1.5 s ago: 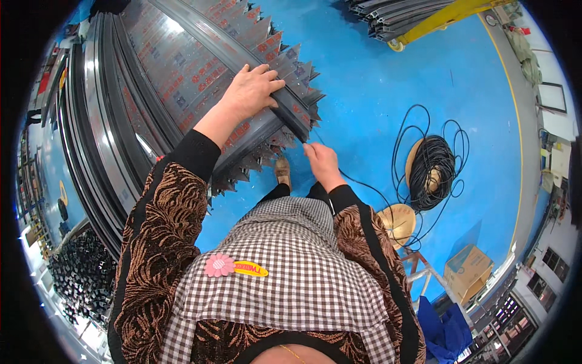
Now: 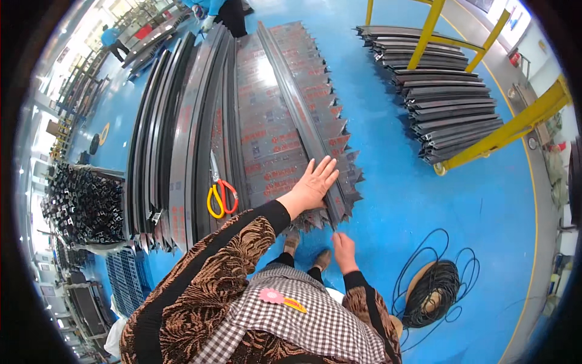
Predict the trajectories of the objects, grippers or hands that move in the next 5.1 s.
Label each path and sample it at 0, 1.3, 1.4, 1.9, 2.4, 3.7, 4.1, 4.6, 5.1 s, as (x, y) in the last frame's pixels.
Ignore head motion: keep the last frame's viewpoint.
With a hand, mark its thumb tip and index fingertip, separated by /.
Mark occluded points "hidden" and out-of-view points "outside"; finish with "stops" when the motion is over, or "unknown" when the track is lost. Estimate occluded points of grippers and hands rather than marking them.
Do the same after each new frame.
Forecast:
black rubber sealing strip: (336, 233) (334, 229) (339, 247) (338, 236) (338, 232) (343, 246) (342, 241) (341, 232) (346, 238)
right hand: (335, 239)/(333, 241) (333, 234)/(330, 237) (335, 234)/(332, 237) (338, 235)/(334, 238) (342, 242)/(339, 243) (345, 253)/(342, 256) (345, 244)/(341, 246) (342, 237)/(340, 237) (348, 244)/(346, 244)

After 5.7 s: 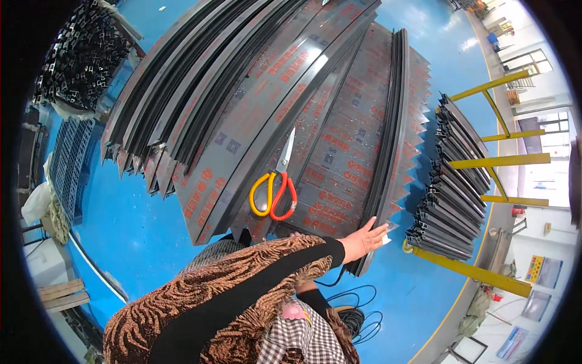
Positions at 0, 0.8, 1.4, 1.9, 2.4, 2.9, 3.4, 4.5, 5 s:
scissors with red and yellow handles: (278, 178) (282, 259) (297, 285) (299, 282) (335, 321) (368, 244) (321, 272) (278, 201) (295, 212)
black rubber sealing strip: (337, 279) (337, 279) (337, 279) (327, 280) (325, 299) (314, 290) (319, 251) (276, 220) (283, 226)
left hand: (370, 246)/(382, 240) (355, 235)/(373, 230) (343, 274)/(348, 274) (324, 268)/(324, 270) (318, 293)/(317, 296) (305, 281)/(305, 284) (317, 236)/(318, 237) (233, 160)/(217, 121) (224, 148)/(223, 117)
right hand: (289, 249)/(292, 235) (275, 260)/(288, 248) (282, 285)/(297, 276) (288, 281)/(300, 275) (324, 310)/(339, 310) (360, 247)/(373, 241) (301, 275)/(314, 256) (266, 214)/(281, 199) (282, 219)/(298, 207)

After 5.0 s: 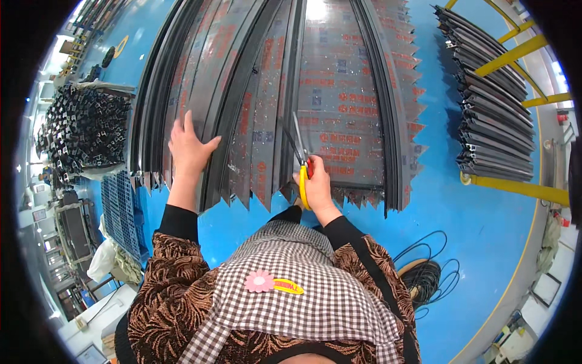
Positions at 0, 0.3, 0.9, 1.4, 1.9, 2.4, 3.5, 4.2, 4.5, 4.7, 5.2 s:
scissors with red and yellow handles: (304, 167) (299, 183) (293, 189) (289, 184) (295, 176) (283, 158) (286, 184) (279, 187) (277, 182) (284, 183) (352, 214)
long dark gray metal profile: (289, 77) (289, 77) (291, 96) (293, 93) (296, 79) (293, 79) (288, 97) (292, 92) (291, 89) (297, 91) (328, 82)
black rubber sealing strip: (296, 185) (287, 196) (283, 194) (270, 193) (284, 189) (270, 192) (271, 190) (269, 191) (267, 192) (272, 193) (364, 184)
left hand: (207, 134)/(191, 110) (269, 178)/(271, 166) (260, 180)/(268, 168) (260, 193)/(268, 183) (264, 184)/(267, 179) (271, 203)/(273, 186) (267, 166)/(274, 151) (268, 167)/(275, 151) (267, 160)/(273, 144) (275, 159)/(281, 143) (325, 156)/(333, 142)
right hand: (296, 179)/(308, 161) (289, 195)/(301, 178) (284, 199)/(295, 183) (278, 195)/(290, 181) (285, 186)/(301, 170) (278, 174)/(288, 154) (272, 193)/(285, 181) (271, 196)/(285, 182) (268, 192)/(282, 177) (277, 193)/(292, 178) (338, 213)/(358, 206)

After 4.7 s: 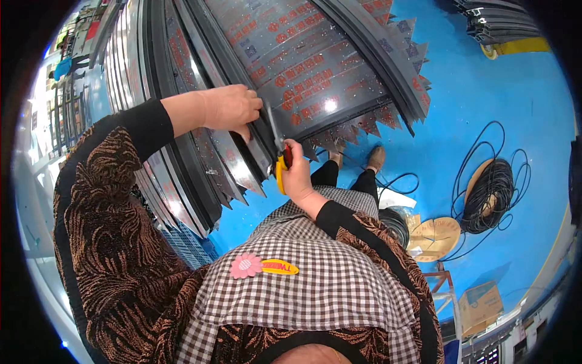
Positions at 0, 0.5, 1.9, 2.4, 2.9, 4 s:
scissors with red and yellow handles: (281, 152) (366, 152) (433, 237) (449, 253) (439, 249) hidden
long dark gray metal profile: (223, 59) (236, 24) (284, 45) (337, 84) hidden (329, 106)
black rubber sealing strip: (273, 170) (360, 106) (405, 220) (431, 234) (429, 237) (423, 222)
left hand: (247, 136)/(246, 116) (294, 100)/(293, 80) (290, 17)/(281, 24) (329, 47)/(323, 38) unknown
right hand: (280, 166)/(286, 143) (348, 159)/(368, 138) (420, 242)/(425, 231) (439, 258)/(447, 250) (432, 256)/(442, 250) (386, 239)/(400, 233)

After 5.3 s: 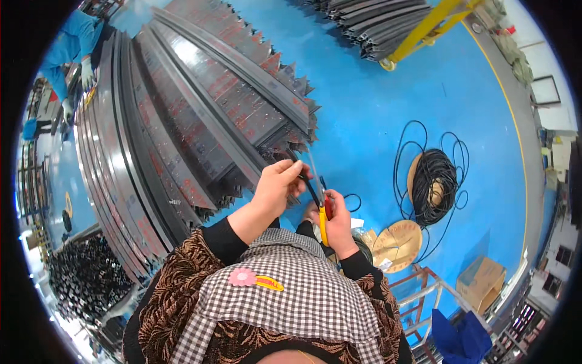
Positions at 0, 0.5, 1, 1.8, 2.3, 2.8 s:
scissors with red and yellow handles: (322, 205) (258, 123) (256, 105) (251, 109) stops
long dark gray metal profile: (207, 111) (207, 111) (207, 111) (215, 122) (227, 118) (227, 120)
black rubber sealing strip: (305, 180) (258, 197) (266, 201) (423, 254) (313, 207) (308, 202)
left hand: (299, 169)/(305, 176) (264, 203)/(267, 205) (258, 196)/(256, 198) (243, 176)/(254, 160) (250, 167)/(262, 154) (249, 167)/(261, 154)
right hand: (312, 217)/(324, 194) (258, 133)/(267, 124) (258, 116)/(259, 107) (420, 238)/(420, 230) (315, 214)/(314, 212) (311, 208)/(309, 208)

